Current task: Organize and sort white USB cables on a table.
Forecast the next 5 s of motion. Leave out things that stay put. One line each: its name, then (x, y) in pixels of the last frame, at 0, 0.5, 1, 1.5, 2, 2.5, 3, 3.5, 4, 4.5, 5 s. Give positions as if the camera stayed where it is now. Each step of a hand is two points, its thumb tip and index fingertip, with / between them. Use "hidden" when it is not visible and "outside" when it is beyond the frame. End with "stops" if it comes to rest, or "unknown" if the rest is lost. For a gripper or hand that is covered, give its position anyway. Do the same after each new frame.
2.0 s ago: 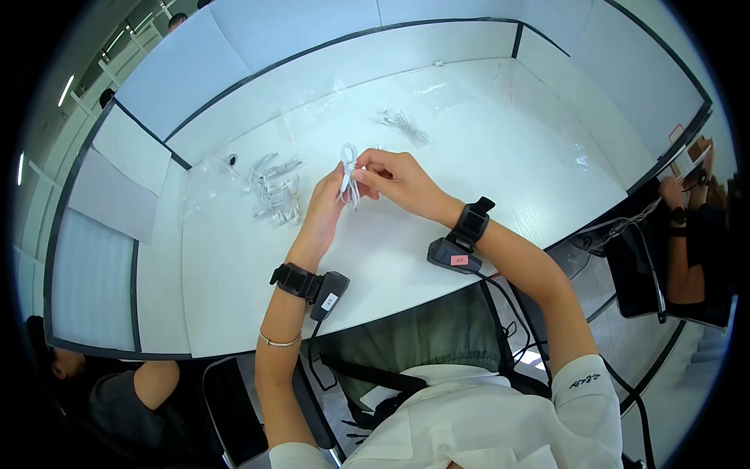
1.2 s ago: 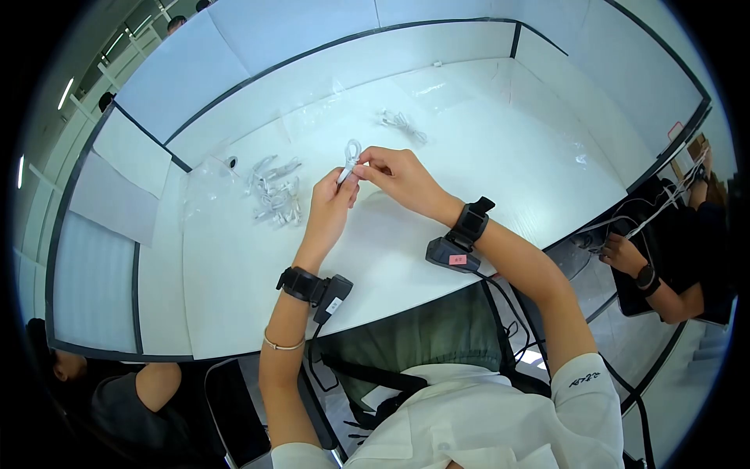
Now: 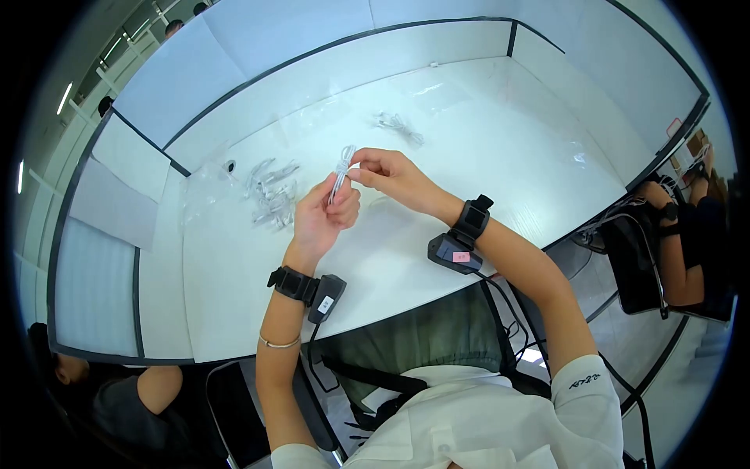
left hand: (330, 172)/(331, 203) (337, 170)/(363, 185) (348, 175)/(355, 174) (338, 174)/(342, 168) (342, 172)/(356, 175) (336, 172)/(344, 172) (335, 174)/(347, 182) (350, 171)/(353, 171) (338, 171)/(351, 173) (335, 178)/(348, 188) (339, 171)/(348, 180)

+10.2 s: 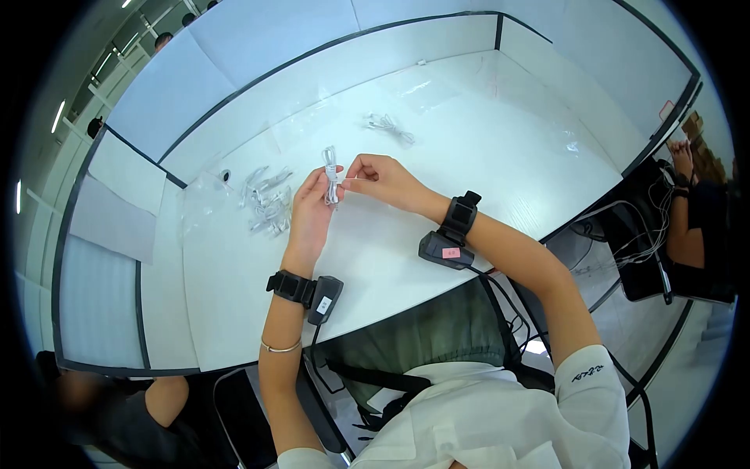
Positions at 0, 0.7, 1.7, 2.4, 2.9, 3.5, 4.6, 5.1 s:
left hand: (322, 174)/(338, 169) (328, 173)/(336, 172) (345, 184)/(341, 179) (328, 175)/(342, 177) stops

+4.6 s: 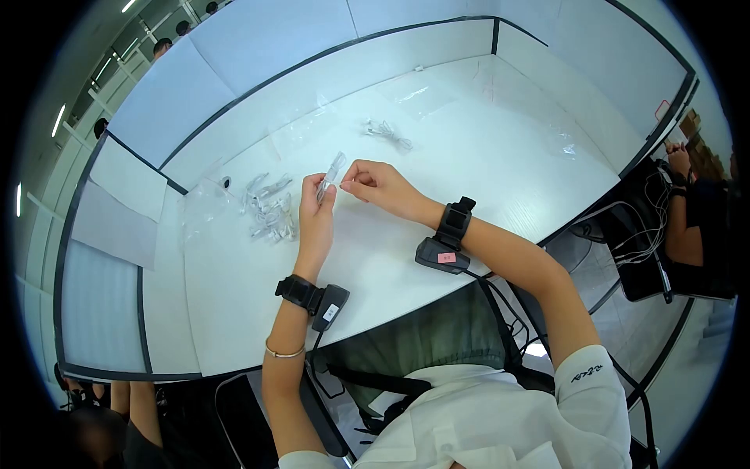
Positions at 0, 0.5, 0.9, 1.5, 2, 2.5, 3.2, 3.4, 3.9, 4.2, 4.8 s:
coiled white USB cable: (329, 178) (329, 177) (329, 185) (326, 187) (316, 183) (316, 181) (343, 189) (356, 198) (352, 197) stops
left hand: (331, 185)/(327, 177) (330, 185)/(330, 182) (333, 195)/(335, 199) (334, 190)/(327, 201) (321, 184)/(317, 185) (319, 175)/(329, 178) (345, 192)/(345, 183) (357, 200)/(350, 197) (359, 212)/(354, 206) (344, 207)/(348, 198) (352, 197)/(349, 194)

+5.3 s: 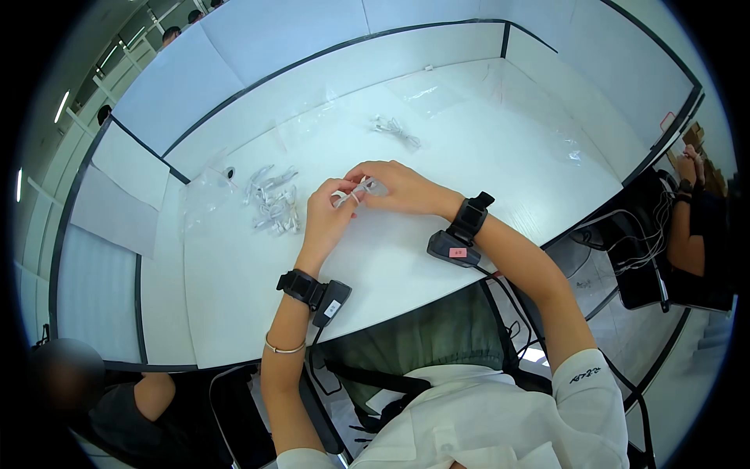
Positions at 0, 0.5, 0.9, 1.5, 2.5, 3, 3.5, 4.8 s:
coiled white USB cable: (357, 191) (357, 191) (357, 191) (357, 192) (340, 183) (338, 182) (343, 177) (350, 179)
left hand: (360, 191)/(358, 187) (363, 193)/(354, 191) (365, 192)/(353, 194) (367, 193)/(355, 193) (345, 183)/(337, 186) (339, 180)/(334, 181) (342, 182)/(339, 173) (343, 178)/(348, 181)
right hand: (362, 199)/(352, 182) (372, 186)/(356, 178) (368, 167)/(364, 170) (369, 169)/(361, 161) (352, 182)/(349, 203) (353, 184)/(360, 202) (359, 181)/(360, 187) (358, 186)/(363, 184)

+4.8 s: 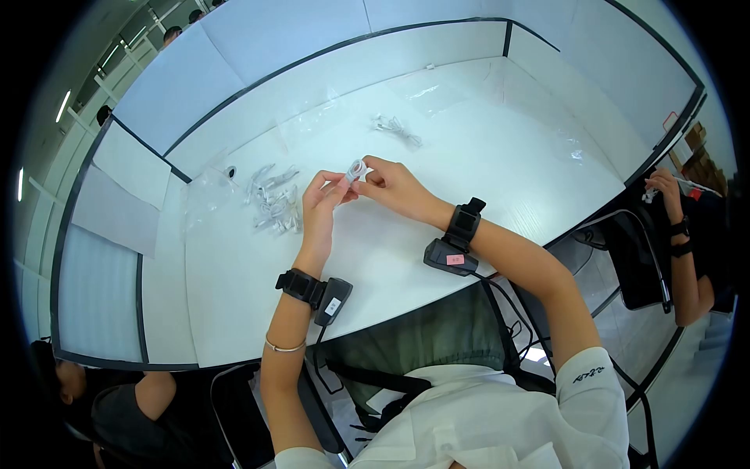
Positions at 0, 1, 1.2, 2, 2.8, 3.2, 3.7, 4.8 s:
coiled white USB cable: (350, 178) (326, 173) (328, 172) (329, 171) (341, 177) (357, 194) (357, 200) (352, 193)
left hand: (344, 178)/(348, 180) (336, 176)/(326, 169) (334, 174)/(333, 172) (337, 173)/(331, 175) (345, 177)/(347, 179) (364, 201)/(352, 197) (364, 213)/(361, 205) (351, 194)/(347, 191)
right hand: (358, 186)/(363, 184) (351, 187)/(353, 192) (351, 189)/(352, 194) (355, 195)/(360, 197) (354, 183)/(356, 188) (365, 182)/(358, 180) (362, 194)/(363, 188) (365, 192)/(354, 188)

